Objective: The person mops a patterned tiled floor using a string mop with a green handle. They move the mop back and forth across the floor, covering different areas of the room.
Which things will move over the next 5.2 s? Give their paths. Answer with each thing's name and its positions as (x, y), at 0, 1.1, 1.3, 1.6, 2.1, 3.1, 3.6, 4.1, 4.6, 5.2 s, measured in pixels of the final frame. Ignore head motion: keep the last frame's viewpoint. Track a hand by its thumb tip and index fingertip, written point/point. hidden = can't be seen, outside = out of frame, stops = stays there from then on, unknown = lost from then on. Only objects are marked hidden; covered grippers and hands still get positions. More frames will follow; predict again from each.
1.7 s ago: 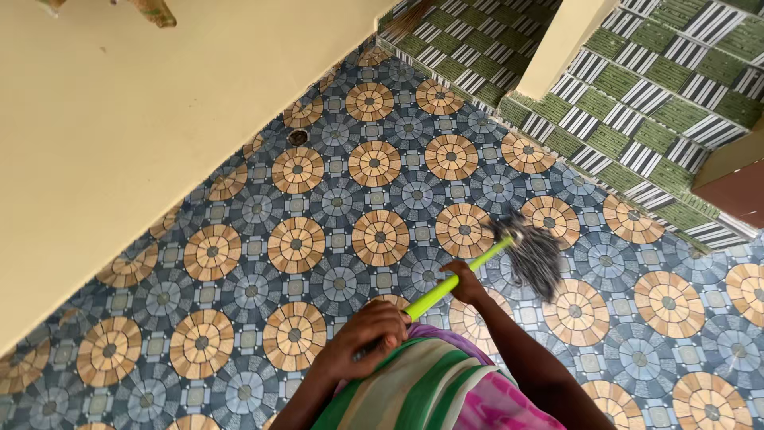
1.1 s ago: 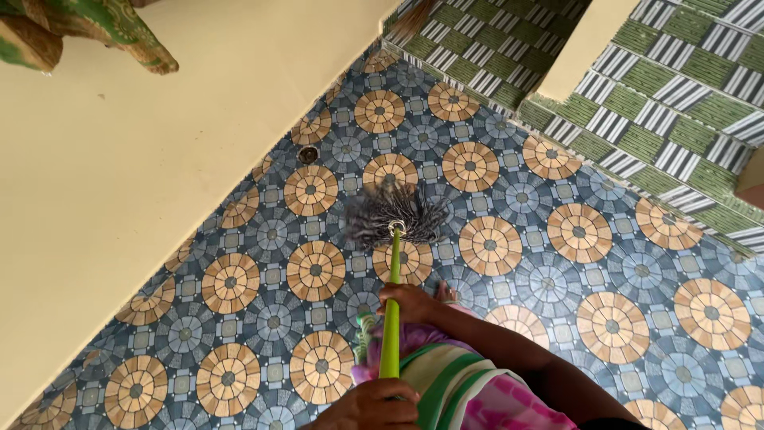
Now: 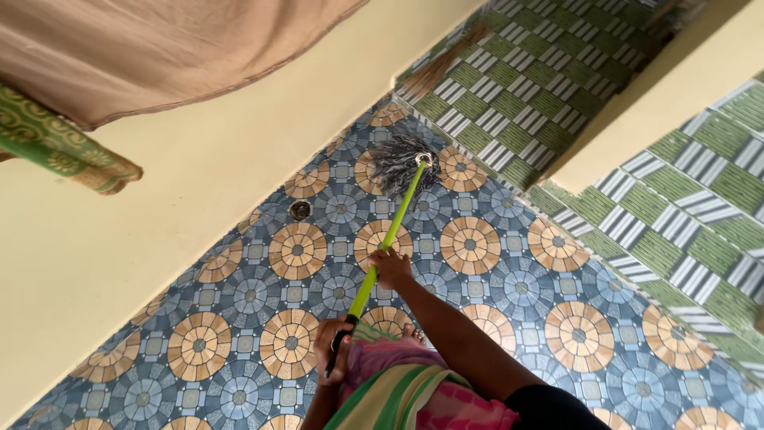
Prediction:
string mop with green handle: (398, 220) (591, 335) (595, 345) (557, 304) (465, 316) outside outside (695, 390) (606, 310) outside
left hand: (349, 335)/(350, 325) (450, 312)/(453, 313) (471, 334)/(473, 333) (488, 402)/(488, 390) outside outside outside outside outside outside/(736, 384)
right hand: (375, 277)/(372, 266) (514, 333)/(522, 322) (524, 340)/(530, 330) (496, 323)/(504, 307) (432, 360)/(428, 344) (730, 428)/(738, 420) outside (584, 394)/(590, 390) (537, 339)/(539, 331) (690, 332)/(691, 324)

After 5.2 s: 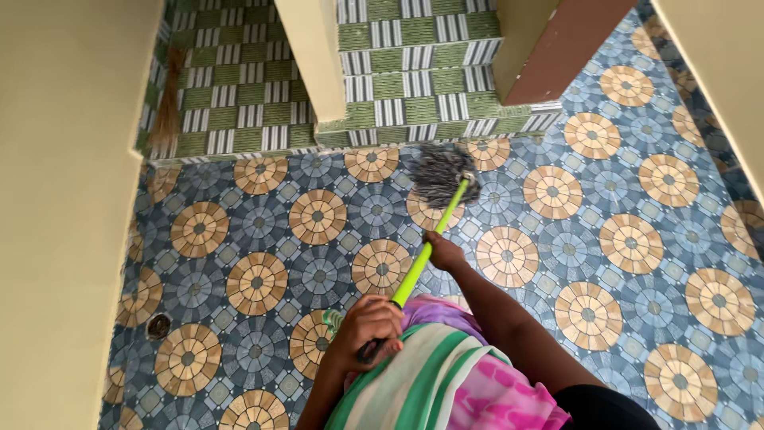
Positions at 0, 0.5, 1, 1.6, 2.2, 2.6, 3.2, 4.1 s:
string mop with green handle: (444, 220) (546, 262) (527, 228) (370, 235) (448, 248) (561, 240) (585, 297) outside
left hand: (406, 348)/(389, 340) (444, 278)/(446, 270) (437, 277)/(434, 272) (350, 402)/(335, 382) (404, 345)/(399, 342) (501, 320)/(498, 306) (528, 399)/(535, 392) outside
right hand: (425, 247)/(423, 239) (499, 271)/(506, 259) (480, 249)/(482, 243) (358, 286)/(350, 273) (408, 279)/(412, 272) (512, 264)/(511, 257) (528, 320)/(520, 307) outside

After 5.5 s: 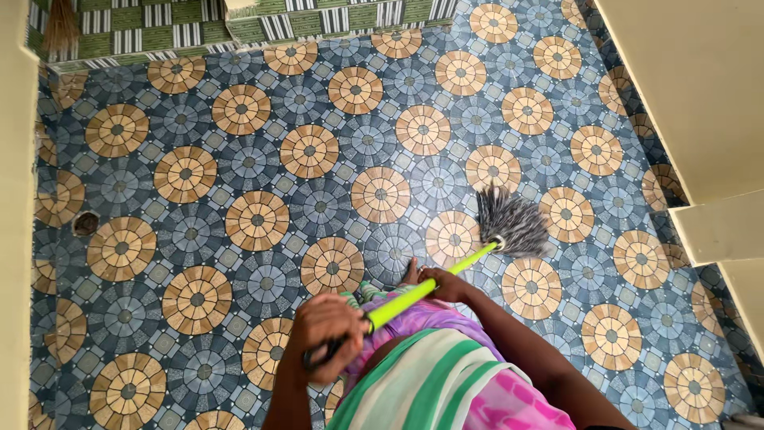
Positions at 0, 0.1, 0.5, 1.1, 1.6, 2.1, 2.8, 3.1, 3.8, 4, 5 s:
string mop with green handle: (462, 264) (449, 272) (346, 299) (413, 238) (537, 264) (507, 345) (263, 427) outside (386, 319) (433, 305) outside
left hand: (363, 342)/(358, 338) (345, 401)/(336, 386) outside outside/(426, 424) (507, 397)/(493, 393) outside outside outside outside outside/(369, 429) outside
right hand: (425, 298)/(419, 282) (416, 309)/(411, 299) (344, 360)/(333, 353) (402, 270)/(398, 262) (497, 286)/(493, 281) (459, 355)/(456, 345) outside/(275, 428) outside (370, 342)/(366, 333) (408, 327)/(405, 319) outside

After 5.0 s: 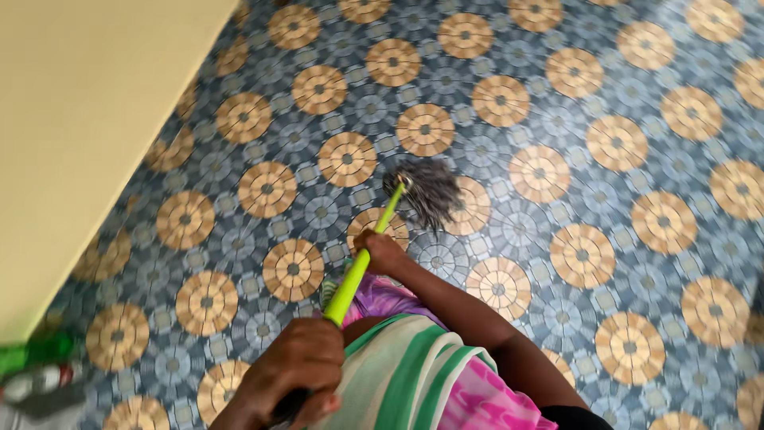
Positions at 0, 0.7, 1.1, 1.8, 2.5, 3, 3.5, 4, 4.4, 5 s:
string mop with green handle: (384, 220) (241, 246) (214, 197) (222, 171) (222, 136) (120, 127) (77, 223) (88, 121) (143, 41) (212, 83)
left hand: (336, 407)/(303, 388) (341, 366)/(306, 364) (284, 312)/(257, 307) (66, 284)/(69, 287) (54, 234)/(80, 244) (67, 263)/(96, 273) (55, 347)/(102, 352) outside/(19, 241) (90, 118)/(87, 117) (45, 122)/(71, 137)
right hand: (358, 262)/(359, 253) (270, 285)/(271, 272) (250, 238)/(250, 228) (242, 218)/(251, 209) (237, 193)/(233, 184) (180, 200)/(171, 191) (150, 286)/(141, 277) (151, 199)/(150, 190) (188, 113)/(177, 97) (234, 148)/(234, 136)

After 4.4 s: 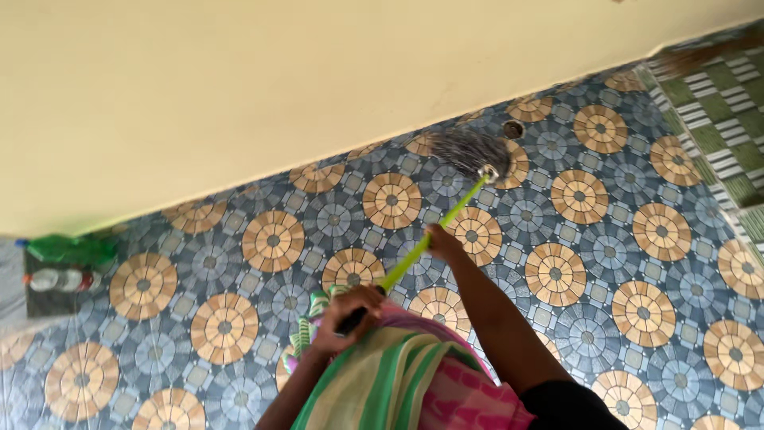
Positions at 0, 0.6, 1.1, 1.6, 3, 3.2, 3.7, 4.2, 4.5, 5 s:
string mop with green handle: (452, 213) (483, 302) (359, 321) (179, 373) (370, 341) (377, 361) (262, 404) outside (306, 392) (382, 382)
left hand: (377, 316)/(377, 315) (345, 311)/(350, 323) outside outside outside outside outside outside outside outside
right hand: (419, 248)/(422, 228) (432, 312)/(440, 301) (352, 340)/(348, 329) (242, 369)/(216, 362) (371, 354)/(370, 344) (365, 366)/(369, 359) (277, 416)/(272, 403) outside (311, 413)/(311, 403) (368, 387)/(373, 380)

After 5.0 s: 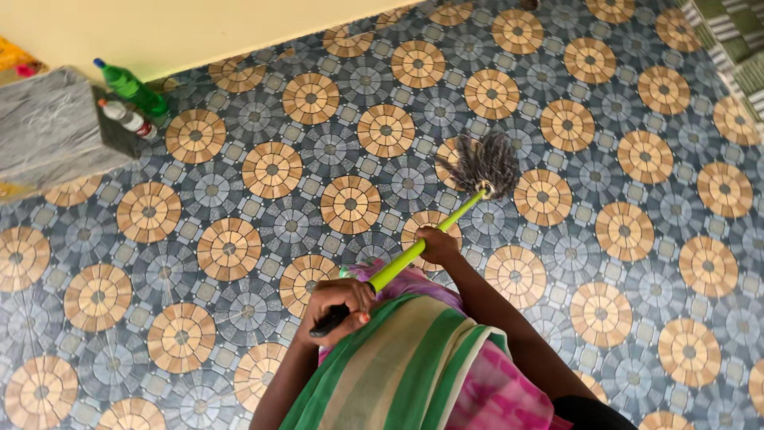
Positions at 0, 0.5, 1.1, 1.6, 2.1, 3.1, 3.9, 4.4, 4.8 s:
string mop with green handle: (452, 219) (432, 251) (332, 230) (498, 276) (732, 376) (733, 416) (612, 317) (701, 352) (705, 424)
left hand: (370, 315)/(350, 317) (284, 379)/(277, 369) outside outside/(423, 428) outside outside outside/(555, 424) outside/(683, 418) outside/(672, 428)
right hand: (417, 249)/(420, 243) (394, 279)/(395, 270) (335, 277)/(331, 263) (436, 308)/(439, 294) (596, 339)/(601, 334) (585, 375)/(589, 366) (525, 328)/(529, 318) (599, 345)/(603, 336) (586, 395)/(592, 384)

